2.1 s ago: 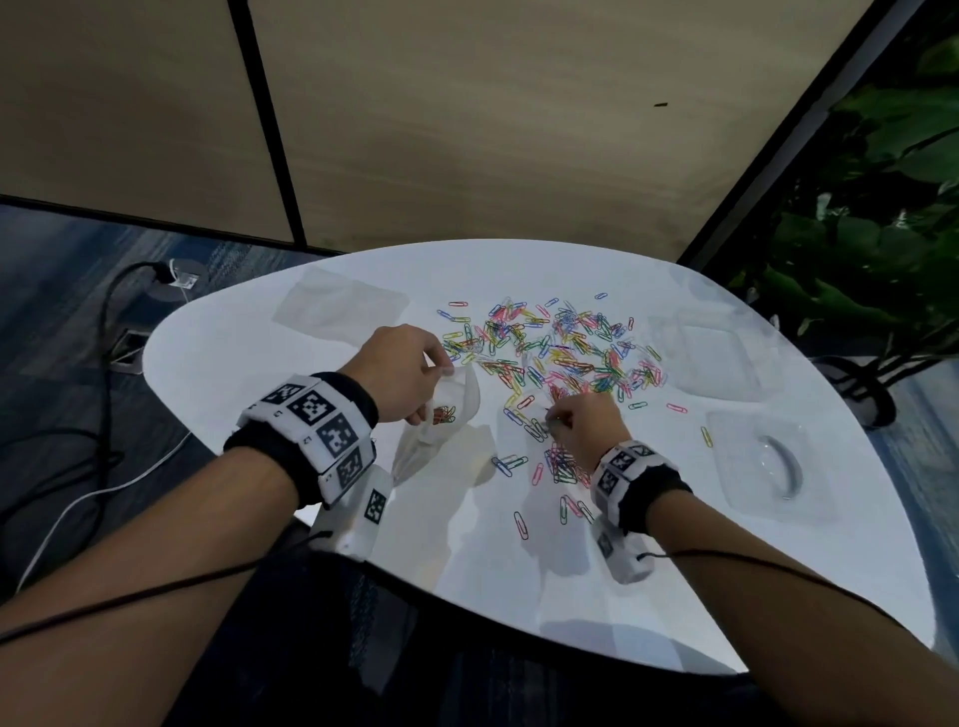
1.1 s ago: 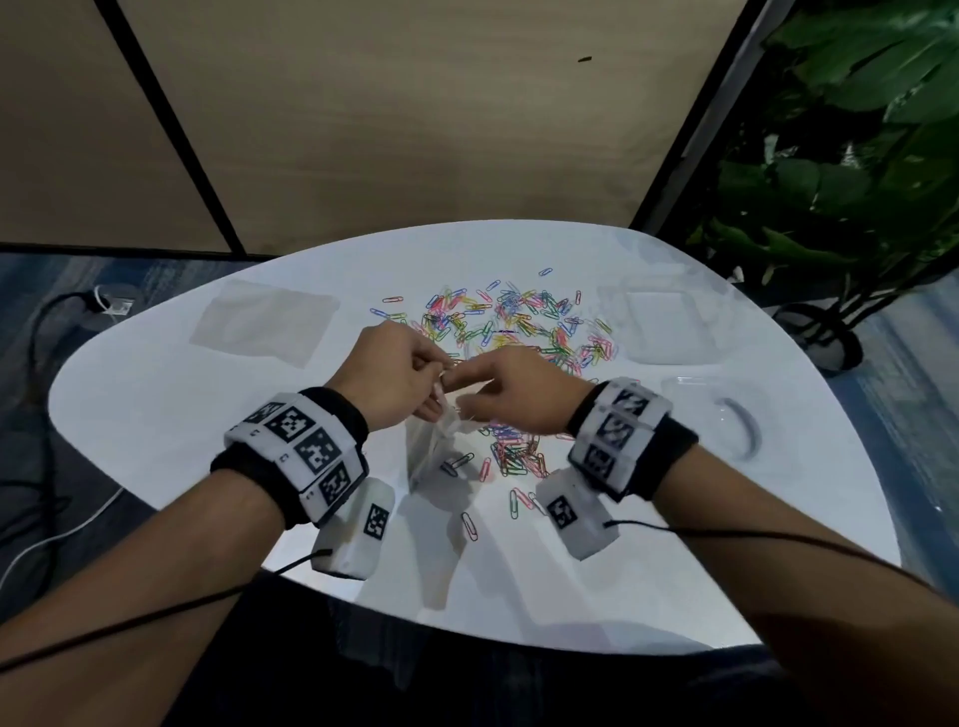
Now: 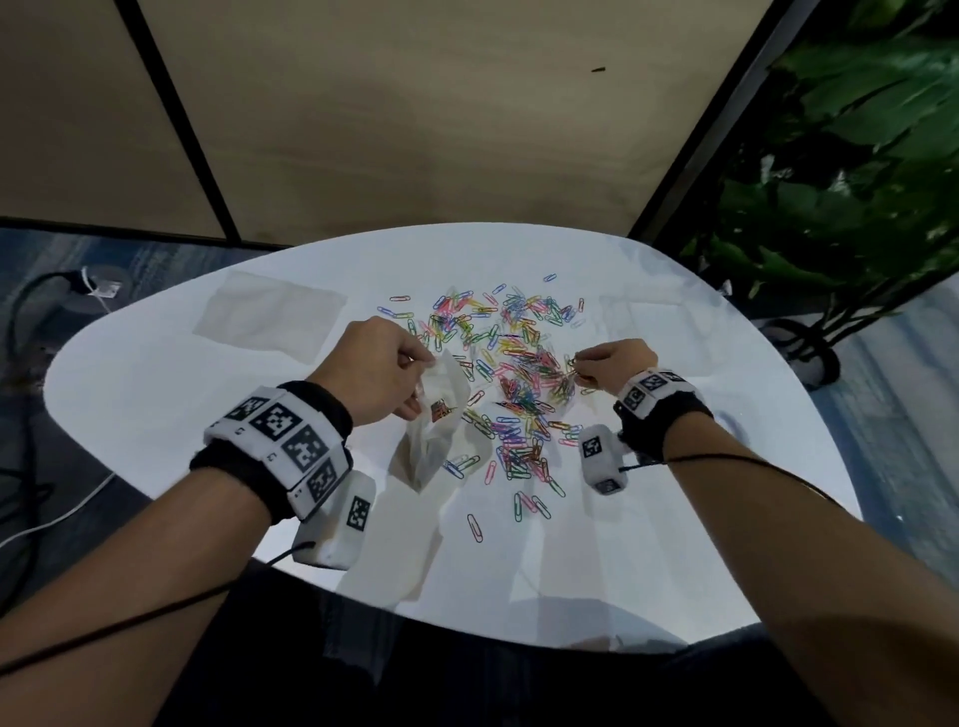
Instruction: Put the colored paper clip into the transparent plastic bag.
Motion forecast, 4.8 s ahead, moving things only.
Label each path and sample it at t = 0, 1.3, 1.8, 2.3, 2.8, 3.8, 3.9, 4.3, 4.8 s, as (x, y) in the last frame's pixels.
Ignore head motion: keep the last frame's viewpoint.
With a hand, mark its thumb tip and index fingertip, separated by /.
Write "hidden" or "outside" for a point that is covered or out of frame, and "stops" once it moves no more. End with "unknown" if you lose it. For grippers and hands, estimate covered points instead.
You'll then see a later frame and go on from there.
transparent plastic bag: (433, 423) (428, 419) (425, 423) (426, 438) (420, 420) (414, 443) (414, 444) (416, 421) (413, 420)
pile of colored paper clips: (511, 367) (499, 365) (476, 346) (476, 346) (498, 364) (490, 331) (490, 331) (488, 366) (444, 347)
left hand: (417, 360)/(433, 362) (406, 360)/(420, 361) (408, 361)/(425, 362) (420, 362)/(435, 369) (401, 356)/(418, 359) (416, 362)/(427, 366) (414, 361)/(429, 366) (399, 360)/(412, 361) (391, 360)/(407, 359)
right hand: (574, 366)/(570, 365) (562, 394)/(545, 348) (551, 368)/(553, 370) (448, 395)/(435, 381) (540, 487)/(547, 399) (441, 388)/(435, 375) (441, 398)/(426, 381) (538, 411)/(548, 354) (538, 381)/(530, 383)

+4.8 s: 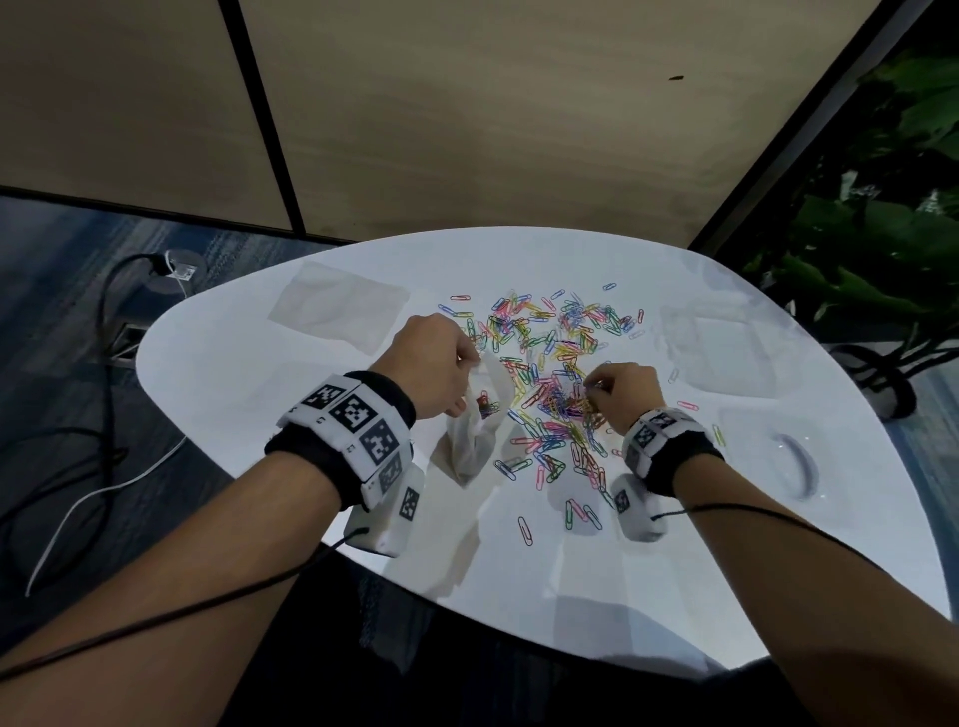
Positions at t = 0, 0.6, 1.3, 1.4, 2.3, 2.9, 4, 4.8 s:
transparent plastic bag: (477, 418) (471, 430) (477, 418) (477, 417) (482, 429) (478, 420) (471, 435) (470, 436)
pile of colored paper clips: (548, 370) (548, 370) (547, 368) (542, 367) (554, 336) (549, 367) (545, 337) (545, 337)
left hand: (460, 357)/(474, 358) (469, 356)/(483, 362) (461, 359)/(473, 361) (462, 359)/(473, 360) (479, 363)/(491, 367) (465, 358)/(477, 360) (472, 361)/(486, 364) (464, 363)/(480, 370)
right hand: (594, 389)/(586, 391) (505, 385)/(487, 368) (572, 427)/(599, 378) (570, 418)/(573, 370) (523, 373)/(514, 370) (577, 444)/(600, 384) (509, 381)/(501, 377) (509, 399)/(492, 378)

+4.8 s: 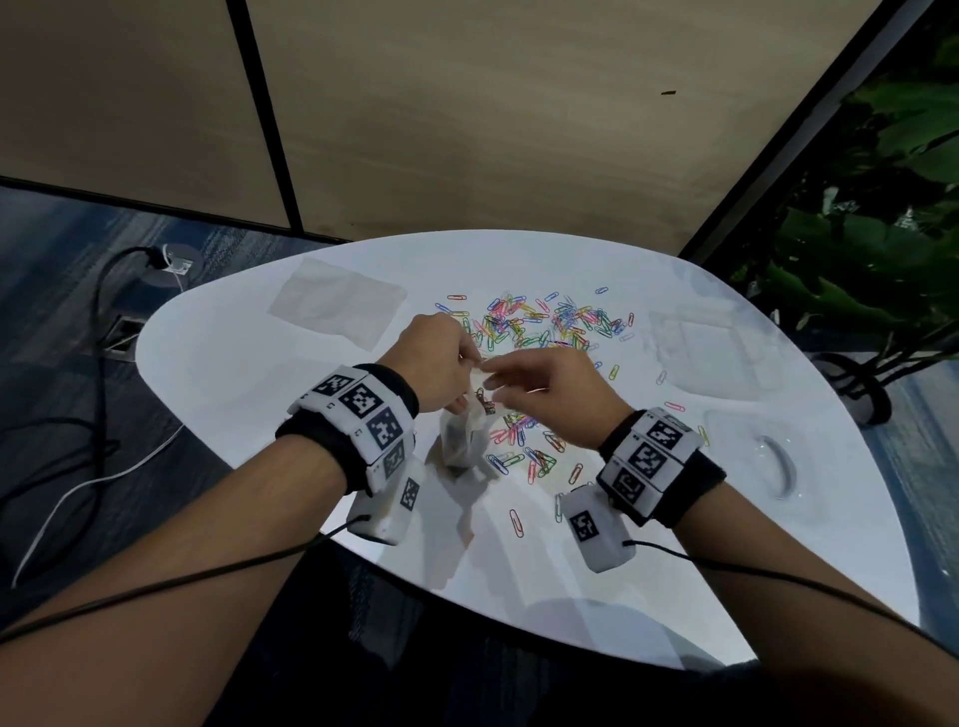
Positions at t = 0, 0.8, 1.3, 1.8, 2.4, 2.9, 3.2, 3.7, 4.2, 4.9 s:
transparent plastic bag: (466, 429) (441, 414) (452, 416) (462, 432) (462, 418) (462, 412) (460, 411) (459, 413) (464, 386) (462, 390)
pile of colored paper clips: (539, 333) (524, 351) (534, 351) (534, 351) (534, 351) (525, 360) (533, 355) (533, 355) (533, 355) (526, 360)
left hand: (462, 357)/(476, 365) (410, 356)/(425, 360) (436, 360)/(449, 363) (469, 358)/(485, 370) (454, 347)/(473, 352) (454, 347)/(470, 352) (451, 344)/(468, 347) (462, 342)/(477, 352) (453, 330)/(467, 337) (451, 332)/(463, 336)
right hand: (504, 393)/(489, 373) (510, 430)/(528, 387) (545, 395)/(547, 401) (490, 401)/(480, 396) (602, 393)/(614, 363) (566, 344)/(561, 350) (552, 331)/(554, 329) (486, 352)/(472, 349) (596, 294)/(615, 288) (555, 319)/(563, 330)

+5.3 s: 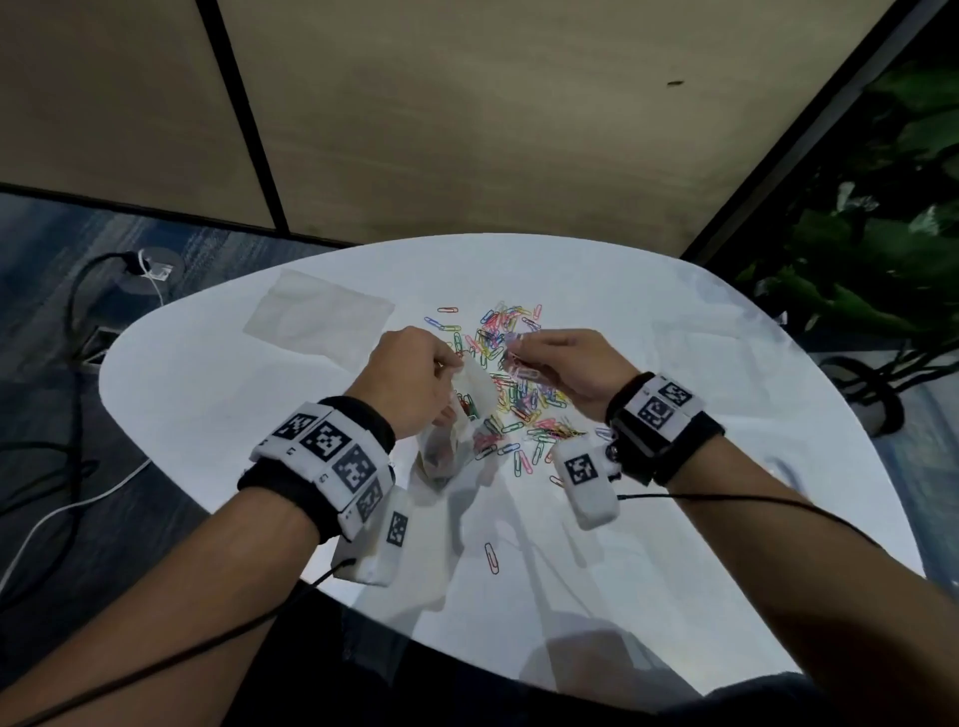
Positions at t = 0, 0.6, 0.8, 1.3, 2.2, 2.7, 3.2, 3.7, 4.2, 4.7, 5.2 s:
transparent plastic bag: (454, 423) (443, 444) (444, 446) (448, 432) (461, 432) (464, 436) (458, 434) (452, 433) (448, 434) (445, 437) (436, 431)
pile of colored paper clips: (520, 382) (520, 382) (520, 382) (520, 382) (520, 382) (520, 382) (520, 382) (509, 384) (511, 391) (511, 391) (501, 378)
left hand: (445, 366)/(460, 368) (444, 368)/(461, 375) (447, 371)/(467, 377) (433, 364)/(449, 370) (457, 373)/(472, 376) (462, 373)/(478, 377) (455, 372)/(472, 374) (446, 371)/(460, 372) (443, 372)/(459, 371) (443, 377)/(461, 379) (412, 369)/(429, 374)
right hand: (514, 346)/(508, 350) (469, 393)/(466, 386) (477, 403)/(465, 419) (583, 496)/(599, 420) (546, 375)/(542, 373) (590, 380)/(590, 366) (641, 409)/(674, 400) (522, 413)/(521, 381) (543, 375)/(543, 365) (493, 376)/(479, 372) (511, 450)/(537, 395)

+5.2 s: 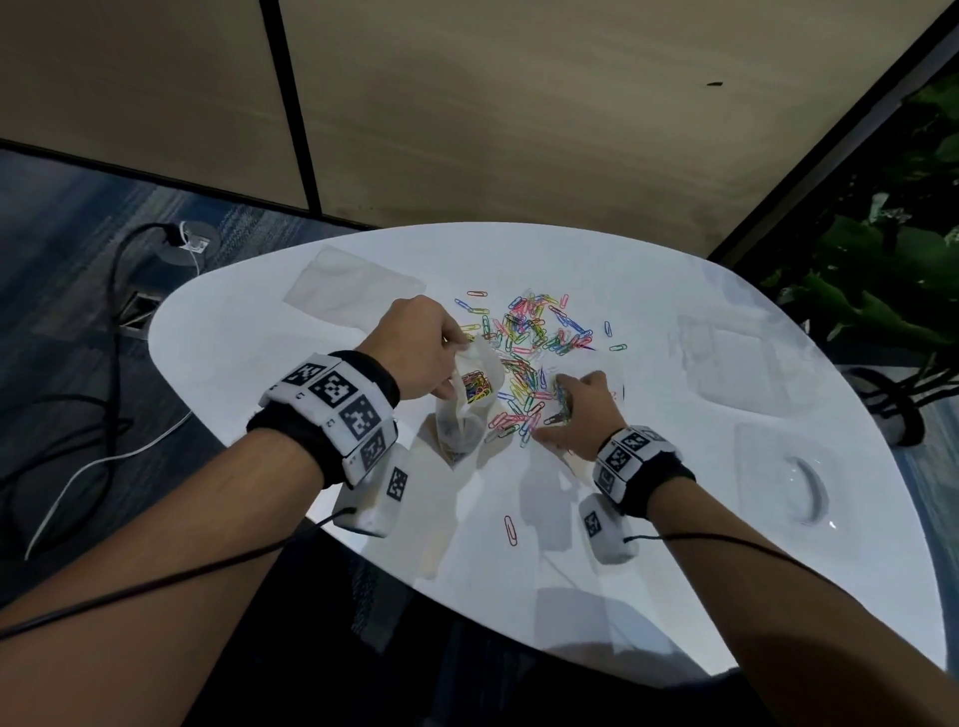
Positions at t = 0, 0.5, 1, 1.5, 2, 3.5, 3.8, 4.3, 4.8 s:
transparent plastic bag: (468, 402) (471, 402) (468, 408) (469, 405) (398, 411) (378, 399) (379, 395) (388, 397) (422, 401)
pile of colored paper clips: (527, 360) (526, 337) stops
left hand: (449, 341)/(463, 347) (456, 343)/(469, 347) (465, 347)/(481, 351) (448, 343)/(465, 348) (379, 350)/(399, 356) (337, 343)/(358, 346) (342, 340)/(362, 344) (373, 341)/(389, 346) (420, 342)/(435, 348)
right hand: (533, 430)/(560, 380) (540, 386)/(545, 392) (504, 357)/(494, 355) (511, 435)/(533, 426) (496, 446)/(504, 432) (434, 333)/(418, 334) (428, 348)/(420, 351) (501, 349)/(495, 351) (502, 319)/(494, 320)

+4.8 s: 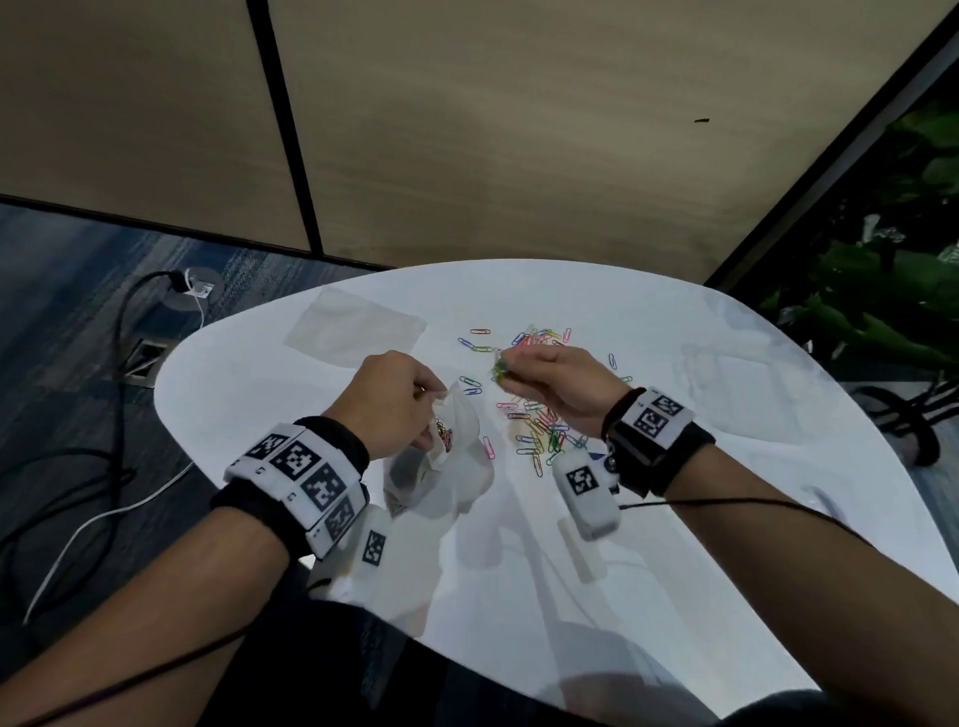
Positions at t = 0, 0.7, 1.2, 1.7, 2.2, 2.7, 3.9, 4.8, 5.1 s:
transparent plastic bag: (432, 450) (438, 433) (432, 434) (441, 435) (451, 436) (440, 433) (429, 453) (417, 425) (417, 427)
left hand: (428, 391)/(442, 395) (426, 375)/(443, 380) (420, 378)/(436, 381) (436, 380)/(455, 384) (446, 374)/(461, 380) (432, 373)/(451, 378) (431, 376)/(451, 386) (385, 371)/(401, 373) (390, 374)/(404, 376)
right hand: (508, 362)/(500, 363) (549, 334)/(571, 323) (517, 376)/(516, 373) (535, 353)/(527, 354) (530, 340)/(519, 339) (571, 351)/(578, 343) (453, 399)/(449, 403) (454, 385)/(452, 361) (509, 470)/(491, 433)

